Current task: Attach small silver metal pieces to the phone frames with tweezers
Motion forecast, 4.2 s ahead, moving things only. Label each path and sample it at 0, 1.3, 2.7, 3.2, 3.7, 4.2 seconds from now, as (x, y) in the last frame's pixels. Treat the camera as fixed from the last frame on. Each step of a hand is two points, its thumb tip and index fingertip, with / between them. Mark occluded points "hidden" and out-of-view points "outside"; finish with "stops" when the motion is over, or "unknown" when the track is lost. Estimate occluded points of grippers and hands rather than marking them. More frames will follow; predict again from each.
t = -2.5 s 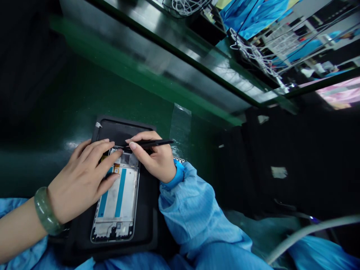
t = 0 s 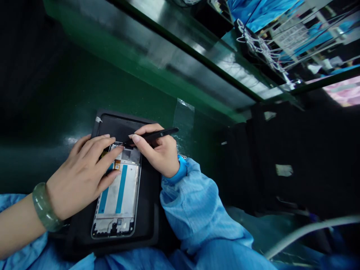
black tweezers: (152, 136) (150, 137) (154, 142) (151, 141) (158, 142) (149, 151)
right hand: (133, 137)/(135, 135) (132, 138)/(134, 135) (135, 141)/(135, 138) (132, 141)/(132, 138) (137, 143)/(137, 138) (128, 150)/(128, 147)

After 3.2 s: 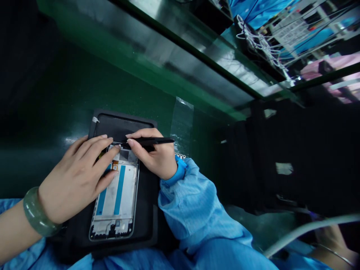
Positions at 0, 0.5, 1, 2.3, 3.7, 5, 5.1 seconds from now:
black tweezers: (148, 141) (156, 141) (147, 151) (153, 133) (149, 139) (151, 138) (152, 137)
left hand: (113, 169)/(119, 148) (114, 170)/(117, 149) (114, 170)/(116, 149) (113, 168)/(118, 148) (113, 169)/(119, 147) (79, 160)/(84, 174) (89, 160)/(106, 160)
right hand: (129, 141)/(129, 138) (134, 143)/(134, 138) (126, 151)/(125, 147) (132, 135)/(134, 133) (129, 141)/(130, 138) (132, 139)/(135, 133) (131, 139)/(134, 134)

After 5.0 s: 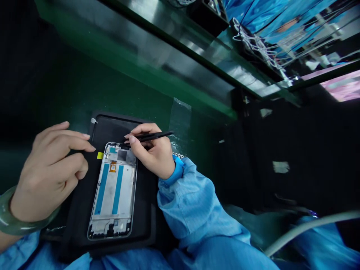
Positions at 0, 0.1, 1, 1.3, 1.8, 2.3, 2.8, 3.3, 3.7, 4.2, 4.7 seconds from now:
black tweezers: (148, 137) (149, 137) (147, 142) (146, 144) (143, 150) (144, 140) (142, 147) (144, 144) (144, 151) (141, 154) (140, 138)
left hand: (78, 160)/(82, 173) (88, 160)/(104, 159) (107, 169)/(114, 154) stops
right hand: (129, 139)/(132, 133) (129, 139)/(132, 134) (127, 142)/(128, 140) (126, 144)/(126, 141) (123, 149)/(122, 147) (126, 142)/(126, 139) (123, 150)/(121, 144) (126, 147)/(125, 140) (124, 150)/(123, 146) (122, 152)/(120, 149) (122, 141)/(121, 138)

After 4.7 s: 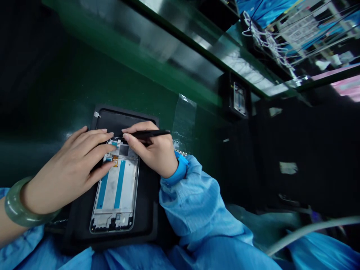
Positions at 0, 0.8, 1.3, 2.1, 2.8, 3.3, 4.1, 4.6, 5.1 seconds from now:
black tweezers: (145, 134) (150, 131) (148, 135) (146, 134) (148, 134) (151, 114) (146, 162) (138, 245) hidden
black tray with phone frame: (114, 180) (114, 180) (114, 180) (114, 180) (114, 180) (116, 178) (189, 10) stops
left hand: (111, 164)/(116, 148) (109, 163)/(113, 149) (110, 161)/(118, 145) (111, 161)/(118, 144) (110, 161)/(118, 145) (85, 144)/(94, 135) (84, 128)/(56, 86) (90, 132)/(76, 97) (155, 155)/(158, 134)
right hand: (126, 136)/(125, 133) (131, 131)/(133, 130) (130, 134)/(129, 132) (129, 134)/(129, 133) (131, 133)/(130, 130) (152, 113)/(154, 112) (76, 197)/(63, 190) (125, 238)/(119, 192) unknown

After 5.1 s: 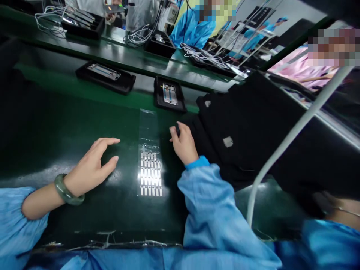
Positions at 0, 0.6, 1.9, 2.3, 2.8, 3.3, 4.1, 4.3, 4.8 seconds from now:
black tweezers: hidden hidden (173, 154) (172, 154) (196, 158) (174, 162) (196, 151) (195, 151) (177, 152)
black tray with phone frame: (169, 94) (159, 91) (100, 185) stops
clear sheet of silver metal pieces: (150, 157) (150, 157) (150, 157) (146, 164) (147, 161) (148, 163) stops
left hand: (117, 157)/(119, 142) (96, 145)/(96, 133) (143, 171)/(145, 153) (150, 170)/(150, 155) (151, 160)/(154, 161) (155, 164)/(152, 168) (149, 163)/(156, 140) (150, 164)/(160, 141) (152, 171)/(156, 163)

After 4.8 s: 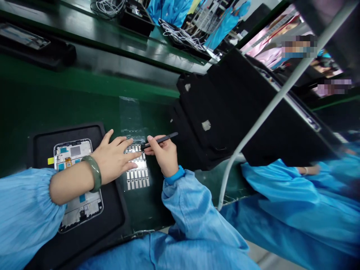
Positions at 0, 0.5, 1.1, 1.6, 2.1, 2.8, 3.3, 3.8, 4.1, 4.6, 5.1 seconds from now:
black tweezers: (160, 140) (159, 141) (157, 140) (131, 131) (90, 128) (86, 126) (87, 127) (88, 129) (94, 123) (91, 123) (88, 124)
small silver metal piece: hidden hidden (140, 151) (101, 148) (62, 149) (64, 144) (65, 143) stops
left hand: (136, 163)/(140, 153) (137, 167)/(140, 156) (135, 165)/(140, 157) (110, 153)/(112, 153) (60, 165)/(68, 151) (66, 169)/(69, 151) (66, 170)/(70, 152) (65, 166)/(74, 149) (65, 164)/(73, 148) stops
right hand: (148, 136)/(151, 140) (147, 136)/(151, 140) (147, 136)/(148, 138) (118, 125)/(119, 125) (72, 129)/(79, 128) (62, 130)/(74, 131) (63, 131)/(74, 132) (65, 132)/(75, 134) (69, 125)/(77, 126) (72, 126)/(76, 122) (70, 129)/(72, 127)

